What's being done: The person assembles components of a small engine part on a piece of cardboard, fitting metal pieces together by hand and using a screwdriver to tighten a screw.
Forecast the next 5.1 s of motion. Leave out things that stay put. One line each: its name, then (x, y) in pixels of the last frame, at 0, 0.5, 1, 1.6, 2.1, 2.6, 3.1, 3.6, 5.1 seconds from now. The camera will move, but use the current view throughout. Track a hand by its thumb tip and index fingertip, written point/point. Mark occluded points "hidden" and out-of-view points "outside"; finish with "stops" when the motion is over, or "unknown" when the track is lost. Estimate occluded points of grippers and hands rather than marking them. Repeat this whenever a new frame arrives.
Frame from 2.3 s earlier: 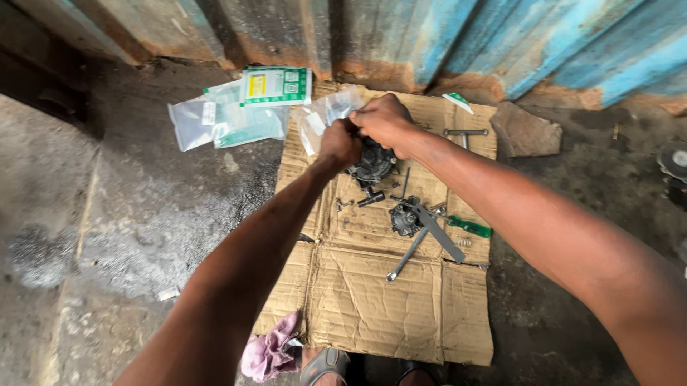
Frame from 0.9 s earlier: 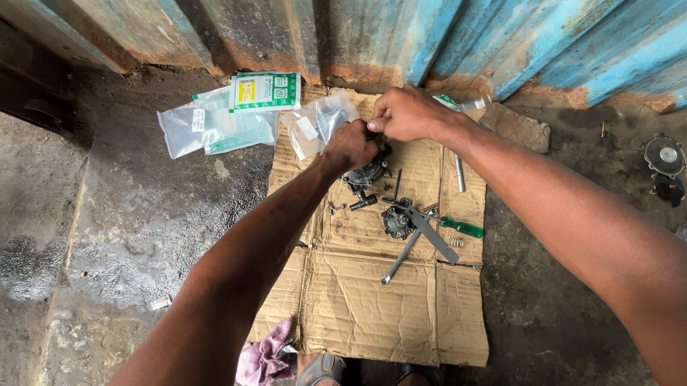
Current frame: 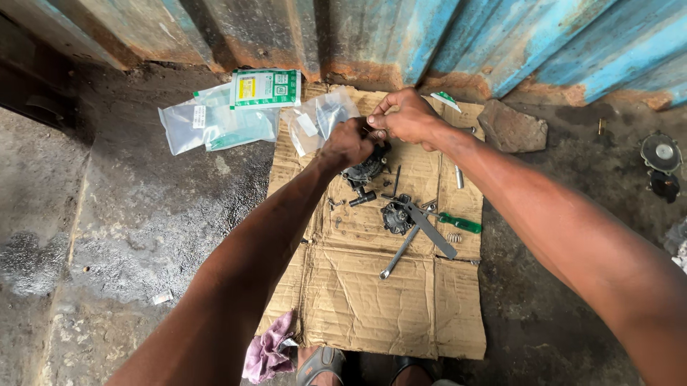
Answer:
dark round metal engine housing: (364, 167) (367, 170) (361, 166) (358, 180) (359, 182) (362, 186) (367, 188) (369, 187) (370, 169)
L-shaped steel socket wrench: (445, 131) (445, 131) (445, 130) (393, 122) (408, 136) (416, 143) (418, 153) (425, 169) (433, 127)
left hand: (365, 141)/(369, 138) (367, 144)/(351, 132) (343, 153)/(342, 141) (348, 160)/(344, 172) (344, 152)/(346, 165) (371, 189)/(342, 150) (376, 198)/(338, 156) (375, 198)/(343, 157) (370, 185)/(358, 141)
right hand: (371, 122)/(375, 122) (371, 122)/(378, 131) (360, 139)/(364, 143) (350, 186)/(349, 182) (339, 179)/(346, 173) (338, 171)/(351, 166) (338, 171)/(353, 168) (344, 165)/(356, 167) (347, 143)/(359, 143)

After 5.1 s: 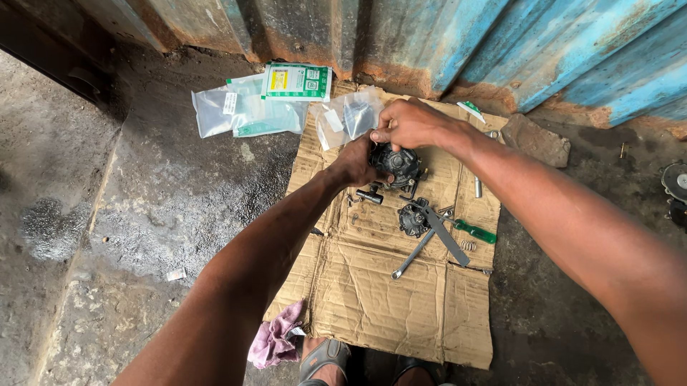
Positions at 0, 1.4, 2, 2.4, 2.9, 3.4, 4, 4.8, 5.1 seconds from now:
dark round metal engine housing: (393, 167) (393, 170) (387, 168) (388, 168) (387, 166) (393, 167) (396, 167) (377, 182) (384, 182)
L-shaped steel socket wrench: (462, 131) (478, 142) (488, 139) (485, 129) (484, 137) (497, 149) (521, 150) (503, 212) (510, 218)
left hand: (392, 183)/(383, 139) (404, 172)/(371, 135) (403, 167)/(374, 136) (397, 157)/(375, 144) (390, 154)/(376, 158) (406, 153)/(380, 157) (411, 187)/(384, 124) (390, 187)/(382, 153) (391, 166)/(390, 165)
right hand: (374, 140)/(386, 141) (384, 122)/(389, 128) (407, 168)/(414, 169) (408, 177)/(413, 174) (411, 176)/(413, 170) (412, 173)/(418, 165) (426, 163)/(426, 161) (458, 183)/(457, 177) (418, 186)/(413, 172)

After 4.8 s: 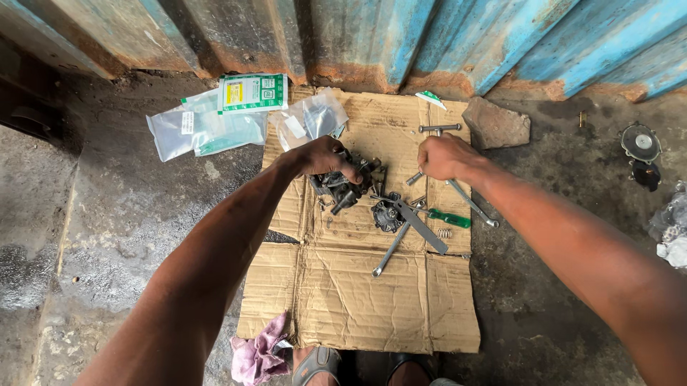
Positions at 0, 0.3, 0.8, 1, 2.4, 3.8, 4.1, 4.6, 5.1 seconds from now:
dark round metal engine housing: (343, 180) (350, 179) (353, 158) (357, 159) (349, 178) (332, 180) stops
L-shaped steel socket wrench: (462, 193) (412, 170) stops
clear plastic bag with dark parts: (311, 119) (311, 119) (311, 119) (311, 119) (311, 119) (302, 123) (300, 119) (308, 122) (298, 114)
left hand: (356, 184)/(346, 151) (352, 163)/(355, 162) (342, 139)/(341, 159) (340, 156)/(339, 163) (335, 168)/(327, 164) (318, 156)/(312, 152) (286, 131)/(266, 122) (310, 154)/(299, 97) (273, 134)/(289, 99)
right hand: (424, 171)/(423, 165) (384, 179)/(379, 166) (387, 147)/(386, 151) (381, 134)/(379, 137) (360, 159)/(360, 151) (332, 118)/(334, 116) (332, 122)/(335, 110) (330, 128)/(328, 128) (342, 144)/(327, 135)

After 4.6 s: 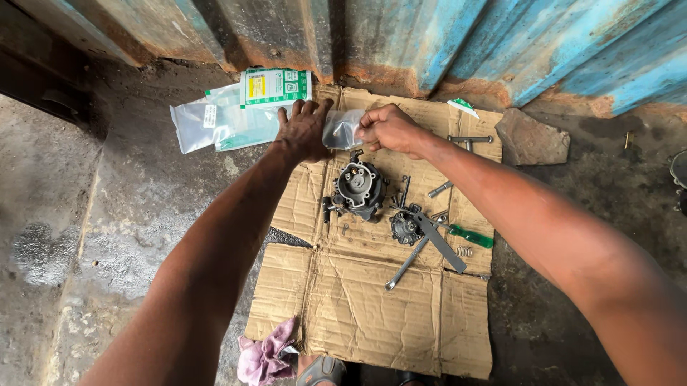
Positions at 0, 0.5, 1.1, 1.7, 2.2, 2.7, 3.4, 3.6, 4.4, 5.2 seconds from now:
dark round metal engine housing: (359, 189) (359, 189) (359, 189) (347, 214) (320, 201) (367, 199) (374, 202) stops
clear plastic bag with dark parts: (337, 129) (327, 119) (320, 127) stops
small silver metal lever: hidden (353, 148) (353, 148) (353, 148) (344, 154) (401, 146) (408, 171) (406, 171) (384, 178) (382, 174)
thin metal pivot pin: hidden hidden (383, 141) hidden hidden hidden (411, 153) (410, 151) (387, 157) (388, 155)
left hand: (336, 162)/(329, 101) (300, 138)/(319, 102) (348, 165)/(338, 144) (328, 193)/(338, 191) (302, 186)/(306, 188) (355, 182)/(350, 182) (374, 169)/(373, 167) (379, 168)/(377, 168) (376, 167)/(380, 162) (371, 172)/(376, 164)
right hand: (360, 136)/(357, 135) (371, 154)/(355, 143) (380, 145)/(378, 145) (387, 178)/(386, 172) (373, 157)/(371, 162) (394, 150)/(398, 146) (406, 145)/(400, 149) (406, 143)/(399, 147) (384, 146)/(377, 156) (380, 147)/(378, 155)

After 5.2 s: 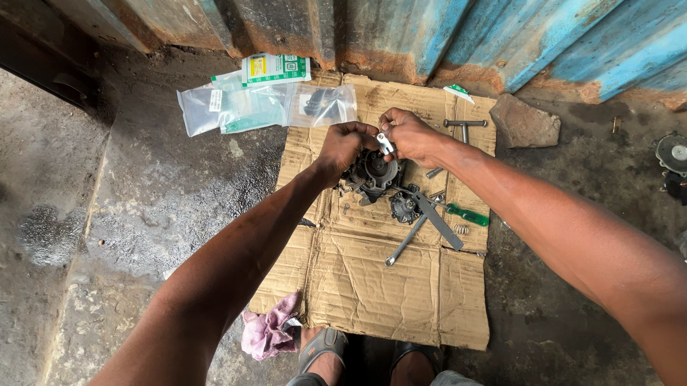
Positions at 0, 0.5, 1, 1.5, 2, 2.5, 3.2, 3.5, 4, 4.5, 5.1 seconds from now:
small silver metal lever: (384, 144) (376, 136) (370, 136) (371, 135) (371, 132) (370, 133) (367, 131) (366, 131) (367, 131) (366, 134) (366, 138)
thin metal pivot pin: (388, 131) (389, 130) (374, 129) (390, 117) (378, 123) (376, 126) (375, 125) (375, 126) (377, 125) hidden hidden
right hand: (380, 124)/(379, 132) (381, 122)/(379, 124) (373, 134)/(371, 127) (391, 112)/(388, 113) (383, 117)/(384, 114) (381, 123)/(383, 119) (382, 120)/(383, 116) (383, 120)/(386, 117) (378, 122)/(380, 118) (374, 130)/(372, 129) (379, 132)/(374, 135)

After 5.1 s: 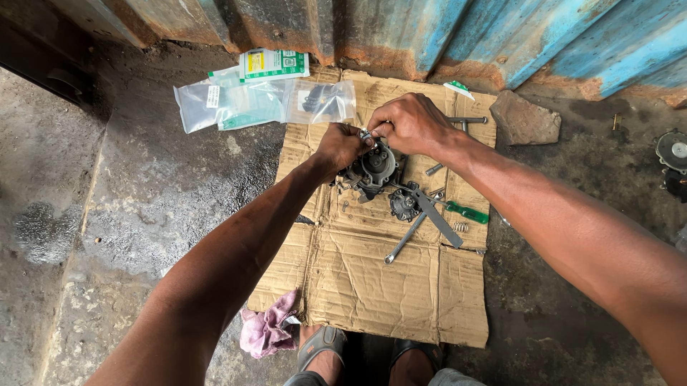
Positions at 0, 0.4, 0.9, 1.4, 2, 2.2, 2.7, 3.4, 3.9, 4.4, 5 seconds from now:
right hand: (378, 129)/(373, 132) (375, 135)/(372, 131) (375, 134)/(372, 130) (376, 138)/(374, 133) (378, 143)/(375, 132) (379, 147)/(376, 132) (378, 138)/(377, 138) (377, 141)/(376, 137) (371, 160)/(361, 124) (371, 155)/(368, 122) (368, 155)/(363, 129)

